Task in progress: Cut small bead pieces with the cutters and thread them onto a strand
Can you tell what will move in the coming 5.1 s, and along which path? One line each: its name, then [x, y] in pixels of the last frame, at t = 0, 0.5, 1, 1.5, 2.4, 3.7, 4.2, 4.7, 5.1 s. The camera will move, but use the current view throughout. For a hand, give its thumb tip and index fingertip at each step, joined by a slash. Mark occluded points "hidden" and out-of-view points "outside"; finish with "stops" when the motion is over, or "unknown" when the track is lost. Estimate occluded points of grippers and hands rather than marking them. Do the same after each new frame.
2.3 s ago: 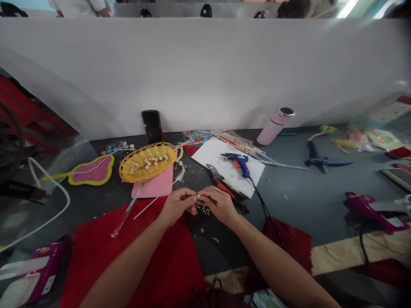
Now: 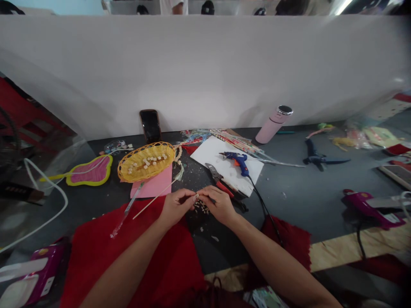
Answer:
red and black handled cutters: [220, 181] [220, 181] [220, 181] [220, 181] [220, 181] [212, 186] [204, 193] stops
small pale bead piece: [197, 196] [197, 196] [197, 196] [197, 196] [187, 185] [184, 182] [185, 181] hidden hidden
left hand: [196, 198]/[197, 198] [197, 198]/[197, 199] [196, 198]/[196, 199] [196, 198]/[195, 199] [187, 186]/[188, 188] [185, 184]/[185, 183] [186, 184]/[187, 186] stops
right hand: [200, 196]/[195, 196] [201, 197]/[195, 195] [201, 196]/[195, 195] [200, 197]/[194, 196] [209, 188]/[202, 184] [220, 197]/[213, 193] [212, 202]/[207, 199] [211, 204]/[205, 201] [211, 205]/[203, 191]

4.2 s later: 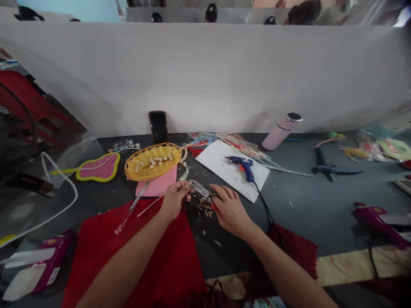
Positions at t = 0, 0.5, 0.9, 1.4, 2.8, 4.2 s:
left hand: [191, 186]/[191, 188] [193, 188]/[191, 190] [192, 188]/[192, 190] [191, 189]/[192, 191] [193, 191]/[194, 190] [192, 193]/[194, 195]
right hand: [216, 205]/[210, 202] [215, 208]/[209, 204] [214, 209]/[208, 193] [215, 210]/[207, 192] stops

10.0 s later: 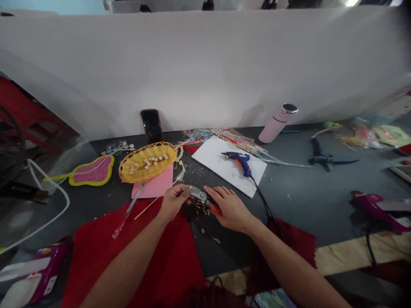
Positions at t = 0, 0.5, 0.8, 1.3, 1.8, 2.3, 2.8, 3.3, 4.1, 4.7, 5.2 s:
right hand: [214, 208]/[204, 188] [212, 212]/[204, 192] [213, 211]/[204, 193] [213, 210]/[203, 189] [213, 211]/[203, 193] [211, 206]/[209, 204] [214, 208]/[208, 202] [215, 209]/[209, 203] [213, 210]/[211, 209] [213, 208]/[210, 206] [215, 208]/[211, 206]

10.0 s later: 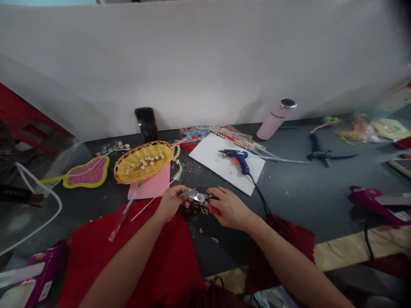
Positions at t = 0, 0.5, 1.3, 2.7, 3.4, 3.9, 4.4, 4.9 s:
right hand: [215, 210]/[210, 207] [211, 209]/[209, 208] [214, 210]/[211, 210] [211, 209]/[209, 209] [215, 210]/[211, 209] [211, 207]/[209, 207] [209, 204]/[208, 198] [213, 204]/[206, 196]

